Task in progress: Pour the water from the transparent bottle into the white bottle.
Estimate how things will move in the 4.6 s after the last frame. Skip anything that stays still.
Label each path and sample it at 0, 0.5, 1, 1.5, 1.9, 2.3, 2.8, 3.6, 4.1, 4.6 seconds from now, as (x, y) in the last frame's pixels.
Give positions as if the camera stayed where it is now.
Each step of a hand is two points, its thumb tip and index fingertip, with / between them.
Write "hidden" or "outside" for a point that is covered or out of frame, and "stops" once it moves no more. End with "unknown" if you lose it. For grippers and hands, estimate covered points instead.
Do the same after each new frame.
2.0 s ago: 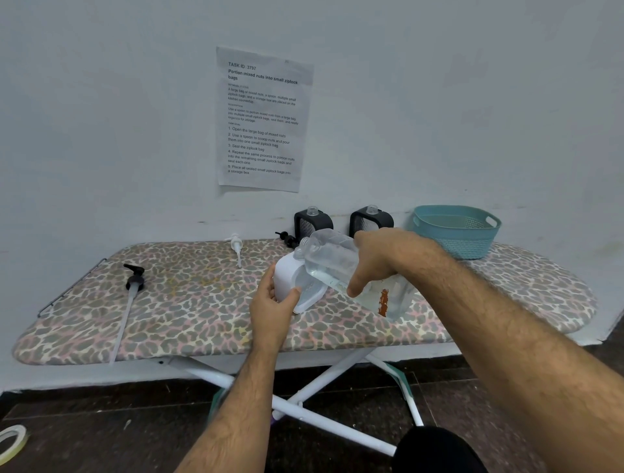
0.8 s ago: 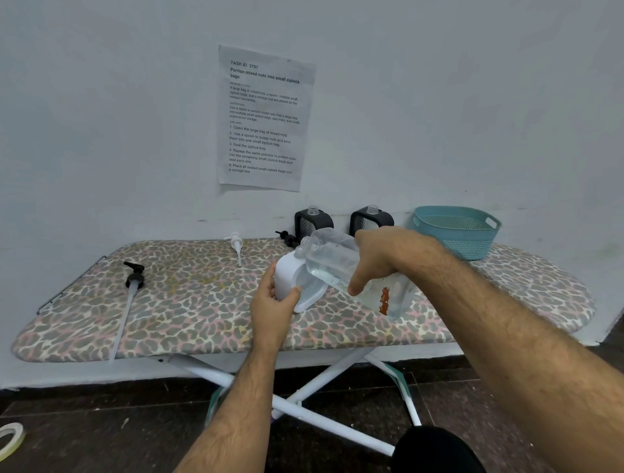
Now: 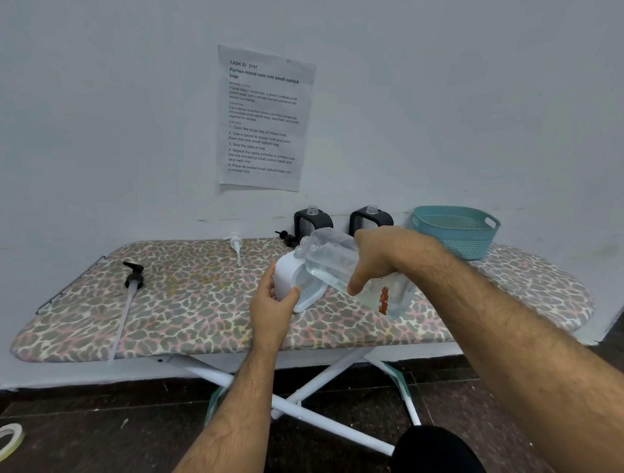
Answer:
large transparent bottle: (354, 270) (354, 272) (352, 284) (347, 286) (354, 269) (362, 270) (392, 254) (416, 242) (422, 244) (423, 247)
right hand: (348, 294)/(357, 247) (347, 295)/(359, 249) (342, 305)/(358, 255) (337, 306)/(359, 264) (339, 287)/(367, 260) (343, 286)/(371, 265) (370, 267)/(400, 251) (396, 254)/(427, 242) (398, 263)/(432, 247) (389, 263)/(425, 252)

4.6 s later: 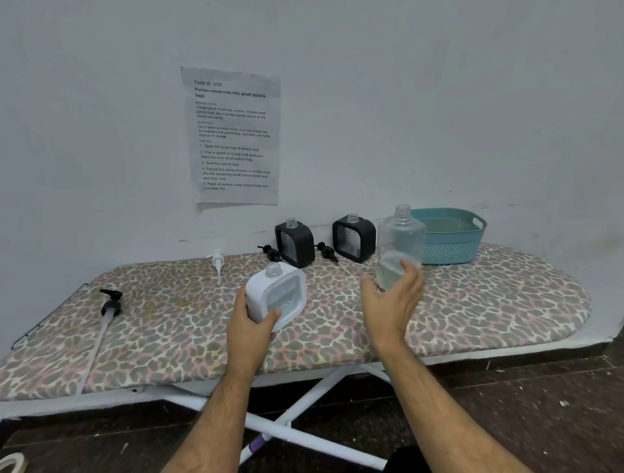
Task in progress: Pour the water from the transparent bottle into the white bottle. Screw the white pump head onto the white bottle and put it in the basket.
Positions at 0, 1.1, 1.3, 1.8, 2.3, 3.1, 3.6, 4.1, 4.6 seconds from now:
white pump head: (217, 262) (217, 262) (217, 262) (217, 262) (217, 253) (230, 221) (249, 199) (260, 213) (269, 240)
left hand: (278, 311)/(255, 283) (234, 286)/(228, 277) (225, 270)/(216, 264) (222, 247)/(207, 246) (227, 254)/(215, 266) (231, 213)/(236, 220) (250, 200)/(247, 199) (264, 215)/(254, 208) (274, 244)/(265, 237)
right hand: (363, 276)/(400, 262) (283, 307)/(291, 270) (281, 308)/(292, 271) (281, 306)/(293, 270) (281, 306)/(293, 272) stops

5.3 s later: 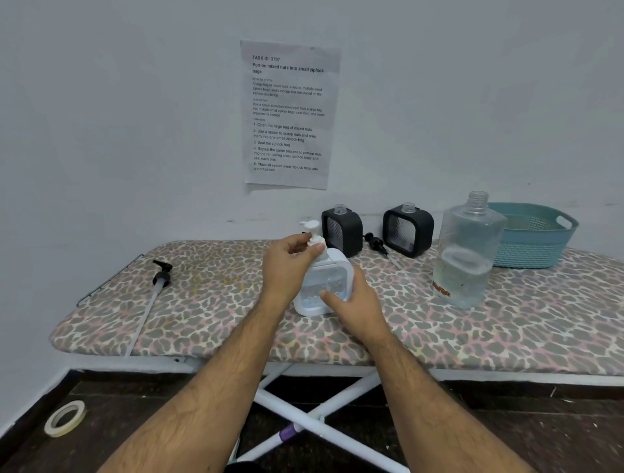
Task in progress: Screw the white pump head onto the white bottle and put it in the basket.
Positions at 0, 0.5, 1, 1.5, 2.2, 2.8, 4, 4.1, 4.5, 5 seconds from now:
left hand: (322, 243)/(311, 235) (322, 247)/(316, 237) (329, 241)/(328, 249) (311, 244)/(314, 238) (319, 245)/(313, 236) (329, 243)/(314, 236) (320, 250)/(316, 234) (325, 247)/(318, 237) (335, 246)/(312, 235) (326, 249)/(317, 236)

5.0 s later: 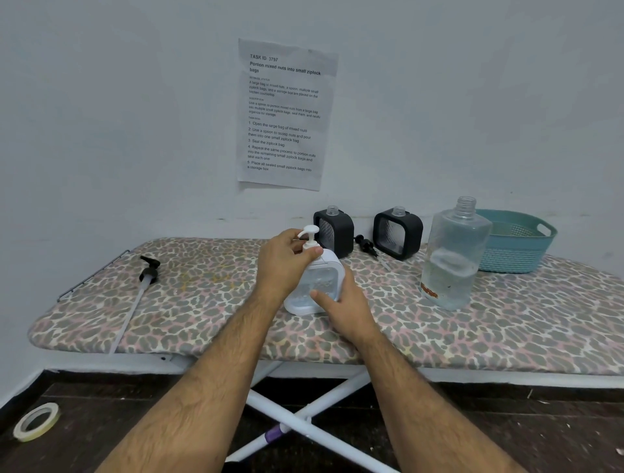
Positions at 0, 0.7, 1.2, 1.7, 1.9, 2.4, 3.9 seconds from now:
white square bottle: (315, 283) (314, 282) (312, 283) (350, 211) (376, 168) (452, 130) (513, 210)
white pump head: (311, 237) (310, 237) (311, 243) (350, 168) (377, 119) (455, 80) (522, 181)
left hand: (319, 249)/(310, 236) (317, 252)/(308, 236) (304, 292)/(289, 261) (339, 219)/(333, 188) (362, 176)/(354, 150) (432, 138)/(423, 120) (483, 225)/(482, 203)
right hand: (313, 290)/(331, 264) (314, 290)/(332, 261) (321, 282)/(326, 263) (360, 214)/(370, 197) (388, 170)/(399, 158) (467, 129)/(481, 118) (514, 203)/(535, 203)

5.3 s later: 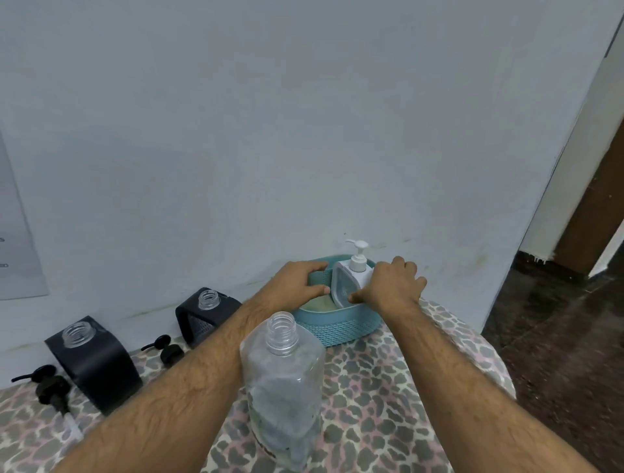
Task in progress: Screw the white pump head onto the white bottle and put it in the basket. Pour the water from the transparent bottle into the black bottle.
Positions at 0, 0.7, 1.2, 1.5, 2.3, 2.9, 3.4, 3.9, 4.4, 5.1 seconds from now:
black square bottle: (96, 363) (96, 363) (96, 363) (96, 363) (86, 373) (109, 365) (91, 387) outside outside outside
left hand: (328, 289)/(325, 261) (296, 271)/(282, 235) (164, 317)/(153, 255) (61, 412)/(59, 337) outside/(9, 424) outside/(6, 425) outside outside outside outside
right hand: (348, 294)/(378, 273) (302, 253)/(341, 224) (169, 276)/(226, 217) (59, 392)/(122, 314) (58, 425)/(125, 359) (90, 401)/(135, 360) (79, 441)/(118, 377) outside outside outside

